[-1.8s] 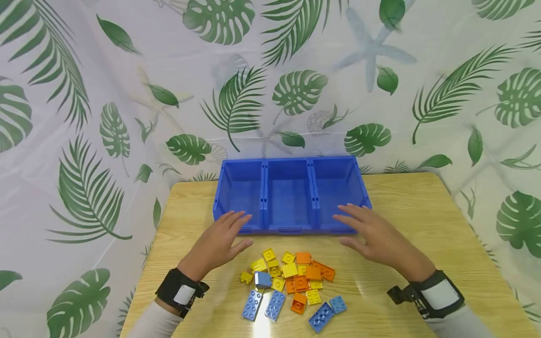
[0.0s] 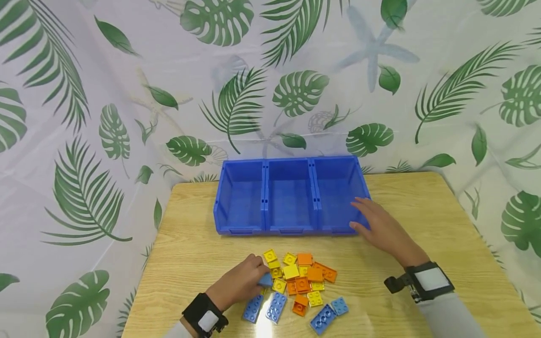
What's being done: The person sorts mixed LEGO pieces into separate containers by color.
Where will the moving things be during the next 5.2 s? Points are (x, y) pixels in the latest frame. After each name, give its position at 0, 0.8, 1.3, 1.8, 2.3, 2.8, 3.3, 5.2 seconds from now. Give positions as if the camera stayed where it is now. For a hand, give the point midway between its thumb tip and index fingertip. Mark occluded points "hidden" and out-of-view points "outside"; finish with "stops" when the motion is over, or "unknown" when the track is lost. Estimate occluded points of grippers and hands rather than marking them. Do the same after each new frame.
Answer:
small light blue sloped brick: (265, 280) (292, 242) (315, 213) (342, 191) (350, 189) hidden hidden hidden
left hand: (275, 270) (300, 236) (322, 210) (345, 190) (349, 189) (349, 194) (351, 198) (387, 193)
right hand: (353, 210) (367, 197) (369, 198) (370, 200) stops

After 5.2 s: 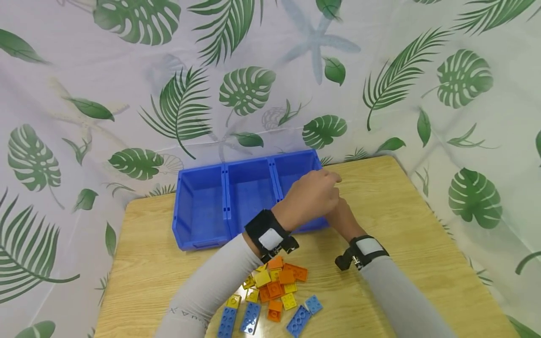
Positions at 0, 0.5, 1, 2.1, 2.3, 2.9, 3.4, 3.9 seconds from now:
left hand: (340, 186) (331, 236) (326, 287) (324, 303) (321, 303) (318, 305) (322, 275) (326, 216)

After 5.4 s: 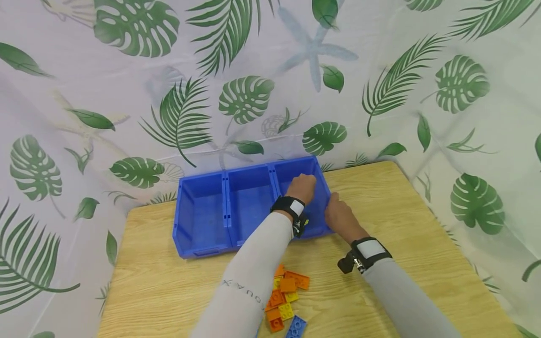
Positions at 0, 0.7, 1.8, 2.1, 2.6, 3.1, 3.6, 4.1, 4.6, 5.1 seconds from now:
blue 2x4 brick: (296, 329) (296, 329) (296, 329) (296, 329) (296, 329) (296, 329) (296, 329) (300, 333) (307, 308) (305, 244)
left hand: (316, 186) (325, 207) (318, 199) (316, 188) (314, 227) (314, 295) (314, 325) (313, 331) (316, 303) (316, 245)

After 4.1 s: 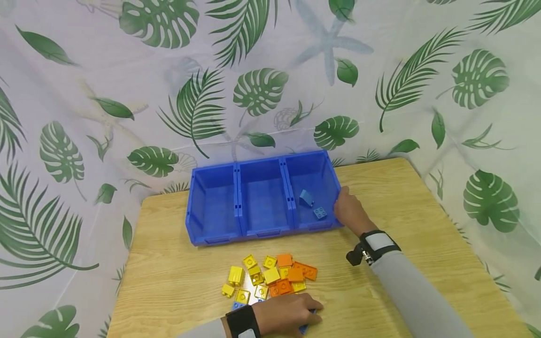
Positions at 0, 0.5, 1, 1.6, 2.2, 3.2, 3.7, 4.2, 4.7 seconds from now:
blue 2x4 brick: (307, 322) (314, 299) (315, 236) (311, 190) (318, 165) hidden hidden hidden (310, 213)
left hand: (320, 321) (324, 295) (326, 237) (325, 196) (330, 172) (317, 190) (318, 195) (323, 196) (324, 192)

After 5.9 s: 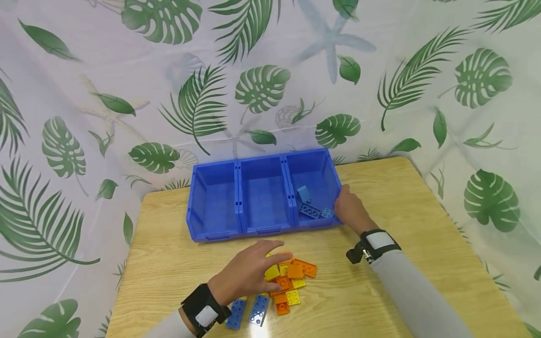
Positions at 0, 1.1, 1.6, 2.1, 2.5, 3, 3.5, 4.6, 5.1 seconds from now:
blue 2x4 brick: (259, 310) (261, 313) (262, 311) (264, 311) (270, 305) (291, 287) (309, 246) (327, 191) (324, 188)
left hand: (294, 264) (282, 310) (277, 308) (279, 310) (285, 304) (303, 286) (322, 247) (338, 192) (333, 190)

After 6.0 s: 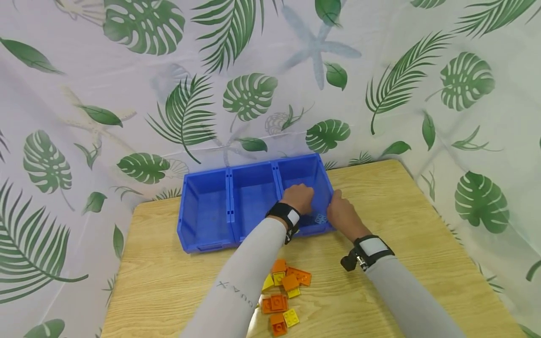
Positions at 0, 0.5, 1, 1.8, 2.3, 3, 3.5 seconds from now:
left hand: (314, 201) (314, 206) (313, 207) (293, 176) (214, 194) (200, 216) (199, 215)

